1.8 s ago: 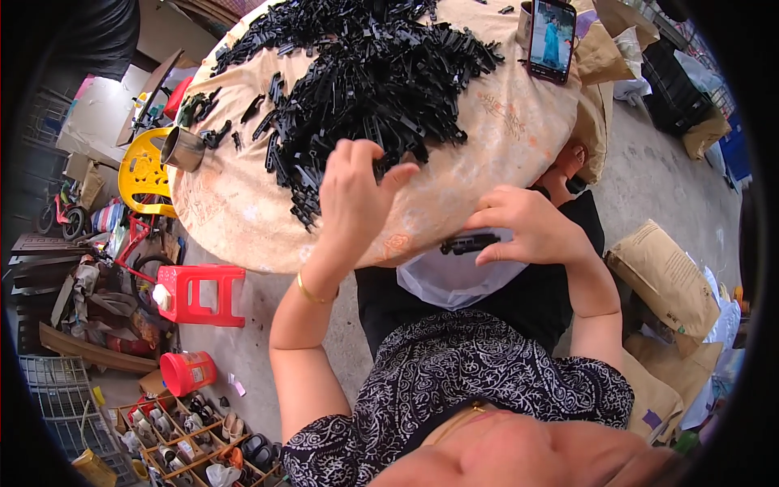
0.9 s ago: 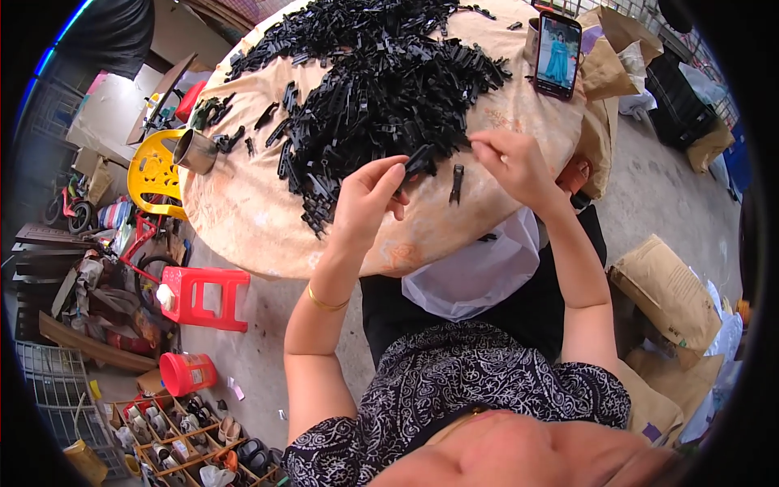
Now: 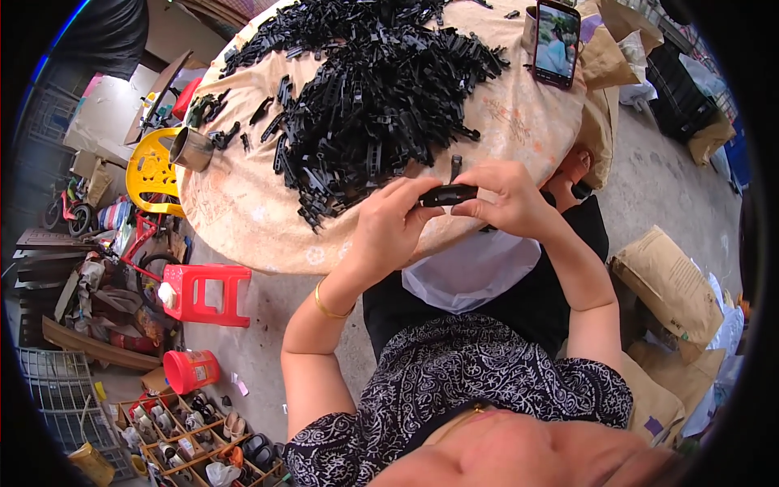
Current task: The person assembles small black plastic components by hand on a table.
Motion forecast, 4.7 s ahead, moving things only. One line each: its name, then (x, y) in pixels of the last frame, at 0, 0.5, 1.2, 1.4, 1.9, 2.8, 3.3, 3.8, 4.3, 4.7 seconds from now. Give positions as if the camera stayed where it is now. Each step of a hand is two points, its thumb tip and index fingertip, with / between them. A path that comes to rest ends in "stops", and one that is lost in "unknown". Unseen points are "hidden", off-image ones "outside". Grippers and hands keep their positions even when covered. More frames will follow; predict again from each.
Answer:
black plastic clip: (447, 195) (466, 226) hidden hidden hidden hidden hidden hidden hidden hidden
black forked plastic piece: (456, 169) (456, 169) (461, 178) (444, 186) (448, 199) hidden hidden hidden hidden hidden
black plastic clip: hidden hidden (383, 149) (430, 168) (430, 192) (477, 262) hidden hidden hidden hidden
black plastic clip: hidden hidden hidden hidden hidden hidden (365, 161) (405, 158) (424, 184) (433, 194)
black forked plastic piece: hidden hidden hidden hidden hidden (465, 135) (470, 130) (437, 173) (443, 193) (448, 200)
left hand: (435, 209)/(435, 181) (427, 203)/(424, 181) (377, 161)/(377, 148) (417, 177)/(423, 162) (431, 206)/(428, 171) (385, 177)/(375, 168) (361, 169)/(353, 162) (393, 148)/(402, 144) (428, 195)/(425, 168) (430, 204)/(424, 180)
right hand: (457, 210)/(455, 184) (479, 239)/(482, 219) (460, 185)/(449, 161) (448, 190)/(443, 172) (452, 205)/(451, 183) (481, 232)/(479, 214) (478, 139)/(466, 118) (438, 180)/(440, 163) (443, 192)/(442, 161) (448, 208)/(443, 177)

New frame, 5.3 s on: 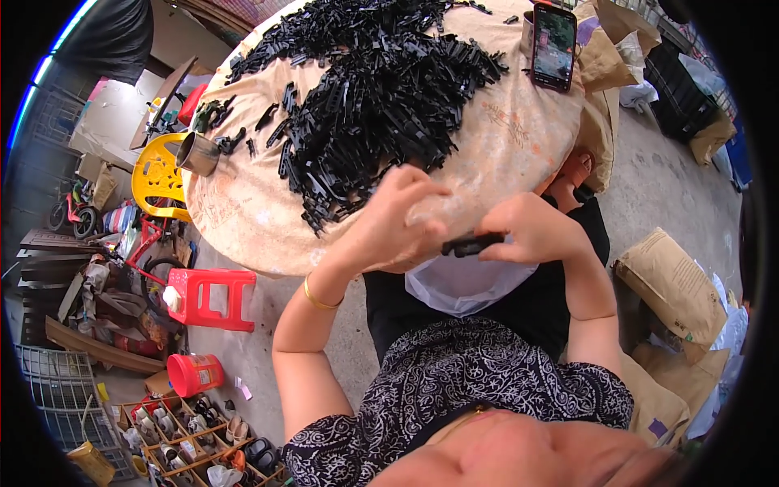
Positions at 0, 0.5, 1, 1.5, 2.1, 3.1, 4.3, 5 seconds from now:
black plastic clip: hidden hidden (385, 141) (409, 169) (431, 180) (466, 226) hidden hidden
black forked plastic piece: hidden (424, 161) (473, 173) (461, 176) (441, 186) hidden hidden hidden
black plastic clip: hidden hidden hidden hidden hidden hidden (411, 143) (431, 146)
left hand: (442, 226)/(441, 196) (408, 164)/(415, 148) (394, 142)/(388, 134) (394, 155)/(389, 149) (441, 196)/(430, 167) (436, 211)/(442, 181) (421, 138)/(416, 132) (434, 149)/(435, 135)
right hand: (485, 258)/(480, 234) (433, 165)/(433, 151) (478, 181)/(487, 172) (469, 176)/(466, 167) (445, 187)/(446, 178) (479, 232)/(479, 211) (461, 140)/(465, 129) (454, 149)/(455, 145)

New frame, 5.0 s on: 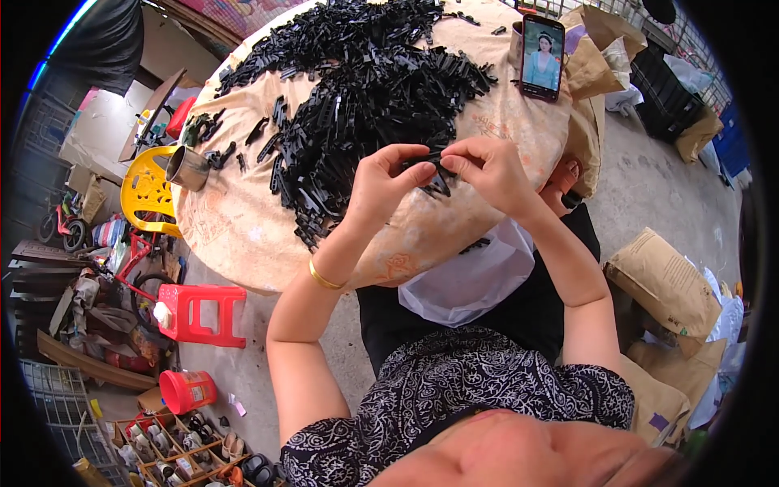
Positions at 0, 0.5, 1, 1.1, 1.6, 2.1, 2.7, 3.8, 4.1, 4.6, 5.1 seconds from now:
black plastic clip: (422, 159) (440, 172) (457, 197) (472, 233) hidden hidden hidden hidden hidden hidden hidden
black plastic clip: hidden hidden hidden hidden hidden (420, 158) (437, 166) (463, 264) hidden hidden hidden
black plastic clip: hidden hidden hidden hidden hidden hidden hidden hidden (426, 126) (420, 152) (437, 160)
left hand: (425, 162)/(426, 149) (429, 179)/(433, 155) (445, 199)/(452, 184) (431, 180)/(441, 167) (416, 170)/(423, 163) (409, 144)/(417, 155) (435, 182)/(439, 159) (442, 158)/(443, 143) (430, 137)/(417, 128) (424, 158)/(427, 141) (436, 170)/(439, 141)
right hand: (445, 161)/(446, 158) (452, 189)/(445, 160) (474, 209)/(470, 193) (488, 242)/(483, 227) (448, 167)/(441, 157) (448, 169)/(442, 146) (445, 177)/(450, 139) (476, 268)/(481, 245) (454, 156)/(457, 144) (455, 150)/(448, 145) (450, 166)/(456, 136)

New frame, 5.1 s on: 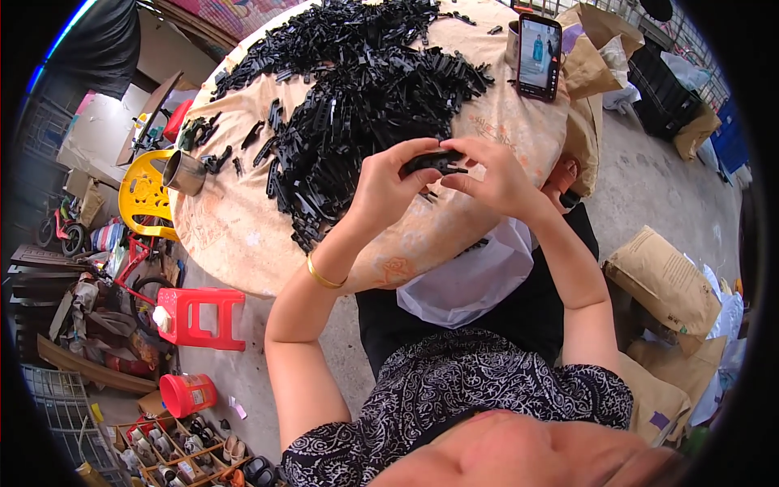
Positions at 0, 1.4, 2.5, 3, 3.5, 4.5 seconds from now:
black plastic clip: hidden (423, 180) (440, 172) (466, 246) hidden hidden
black plastic clip: hidden hidden hidden hidden (396, 137) (442, 168)
left hand: (432, 171)/(435, 142) (374, 151)/(371, 150) (424, 181)/(428, 162) (402, 155)/(406, 143) (401, 147)/(394, 129) (430, 178)/(427, 158)
right hand: (447, 168)/(452, 137) (440, 181)/(431, 171) (445, 187)/(444, 162) (477, 253)/(475, 234) (451, 159)/(446, 147) (450, 182)/(450, 159)

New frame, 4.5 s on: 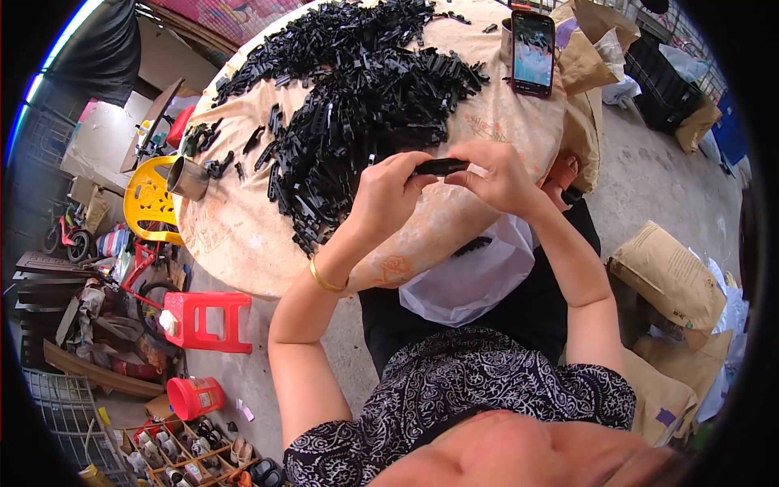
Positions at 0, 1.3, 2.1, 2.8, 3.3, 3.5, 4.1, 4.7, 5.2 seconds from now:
black plastic clip: hidden (445, 180) (469, 285) hidden hidden hidden hidden hidden hidden
black plastic clip: hidden hidden hidden (419, 160) (430, 167) (440, 174) (477, 261) hidden hidden
black plastic clip: hidden hidden hidden hidden hidden hidden hidden (405, 139) (427, 154)
left hand: (429, 178)/(425, 158) (437, 185)/(438, 173) (388, 155)/(361, 158) (412, 143)/(422, 144) (433, 180)/(431, 160) (433, 185)/(434, 161) (406, 159)/(411, 140) (397, 134)/(393, 120) (429, 166)/(424, 144)
right hand: (448, 181)/(448, 158) (452, 185)/(450, 170) (425, 188)/(414, 177) (452, 165)/(447, 155) (452, 169)/(446, 142) (449, 192)/(440, 160) (474, 243)/(471, 228) (448, 145)/(442, 123) (441, 163)/(446, 136)

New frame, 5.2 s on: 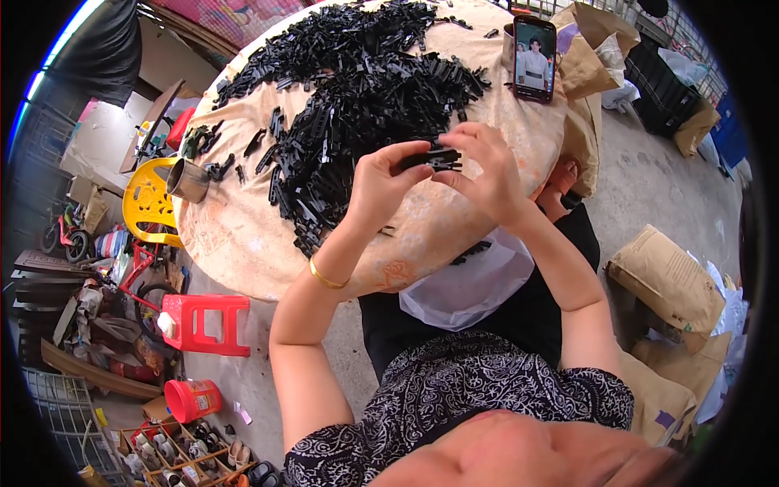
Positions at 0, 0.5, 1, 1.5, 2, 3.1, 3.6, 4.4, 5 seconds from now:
black plastic clip: (428, 158) (442, 171) (471, 266) hidden hidden hidden hidden hidden hidden
black plastic clip: hidden hidden hidden hidden (427, 147) (450, 203) (451, 214) (452, 231) (452, 231)
black plastic clip: hidden hidden hidden hidden hidden hidden hidden (403, 147) (424, 160)
left hand: (431, 170)/(426, 148) (437, 182)/(433, 159) (342, 141)/(321, 129) (405, 159)/(408, 144) (412, 151)/(414, 131) (428, 179)/(428, 160) (390, 158)/(376, 151) (419, 154)/(402, 141) (434, 168)/(432, 149)
right hand: (442, 167)/(447, 140) (453, 178)/(450, 159) (469, 241)/(465, 228) (440, 146)/(438, 140) (444, 158)/(436, 144) (471, 216)/(471, 199) (419, 173)/(407, 161) (469, 173)/(463, 158) (453, 173)/(450, 159)

